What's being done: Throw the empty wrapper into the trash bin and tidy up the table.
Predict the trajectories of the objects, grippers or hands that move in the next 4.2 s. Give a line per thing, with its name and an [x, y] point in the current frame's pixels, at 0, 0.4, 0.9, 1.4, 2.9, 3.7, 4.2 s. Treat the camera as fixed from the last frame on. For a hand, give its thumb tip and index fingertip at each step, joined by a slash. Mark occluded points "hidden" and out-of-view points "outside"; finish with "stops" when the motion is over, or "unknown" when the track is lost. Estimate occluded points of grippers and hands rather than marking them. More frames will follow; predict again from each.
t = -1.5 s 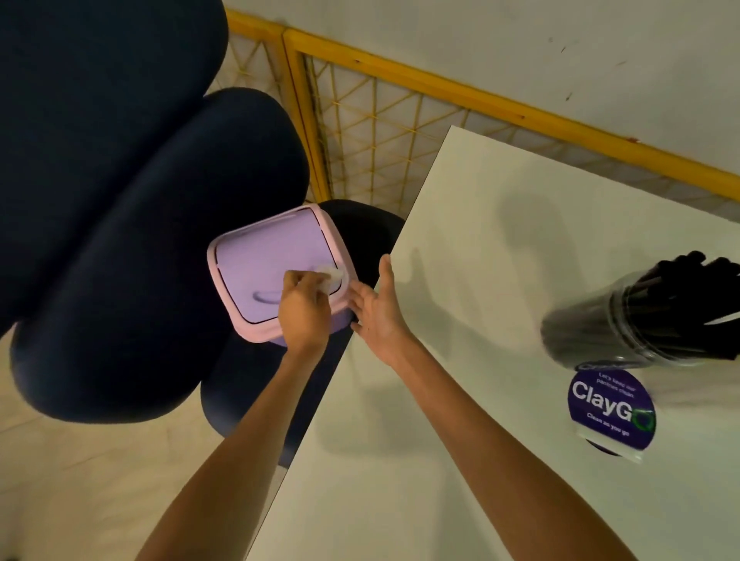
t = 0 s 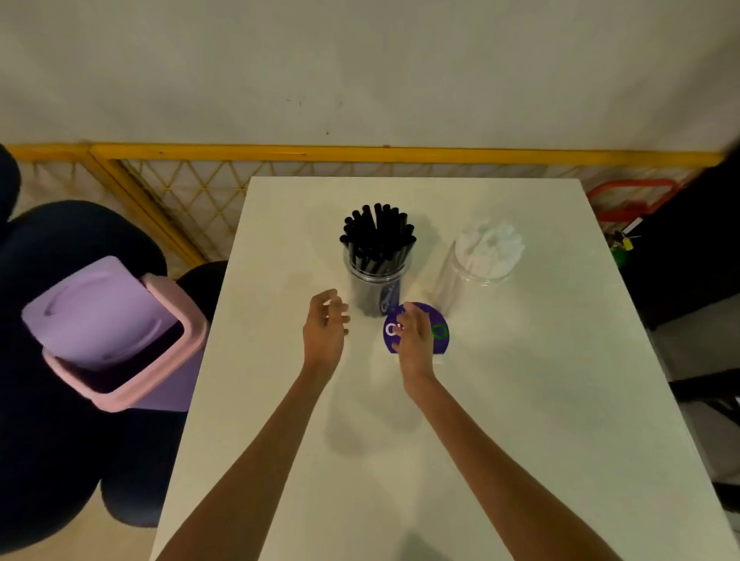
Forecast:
clear jar of black straws: [377, 260] [377, 260] [377, 236] [381, 183] stops
clear jar of white straws: [476, 268] [476, 268] [476, 268] [476, 268] [476, 268] [458, 218] [444, 191]
left hand: [335, 297]/[337, 291] [337, 271]/[335, 265] [344, 247]/[355, 241] [353, 188]/[362, 185] [426, 270]/[423, 265] [437, 215]/[432, 212] [426, 193]/[417, 185]
right hand: [404, 312]/[399, 305] [421, 279]/[420, 266] [405, 242]/[405, 235] [400, 198]/[399, 194] [509, 311]/[508, 302] [498, 225]/[489, 219] [478, 193]/[471, 192]

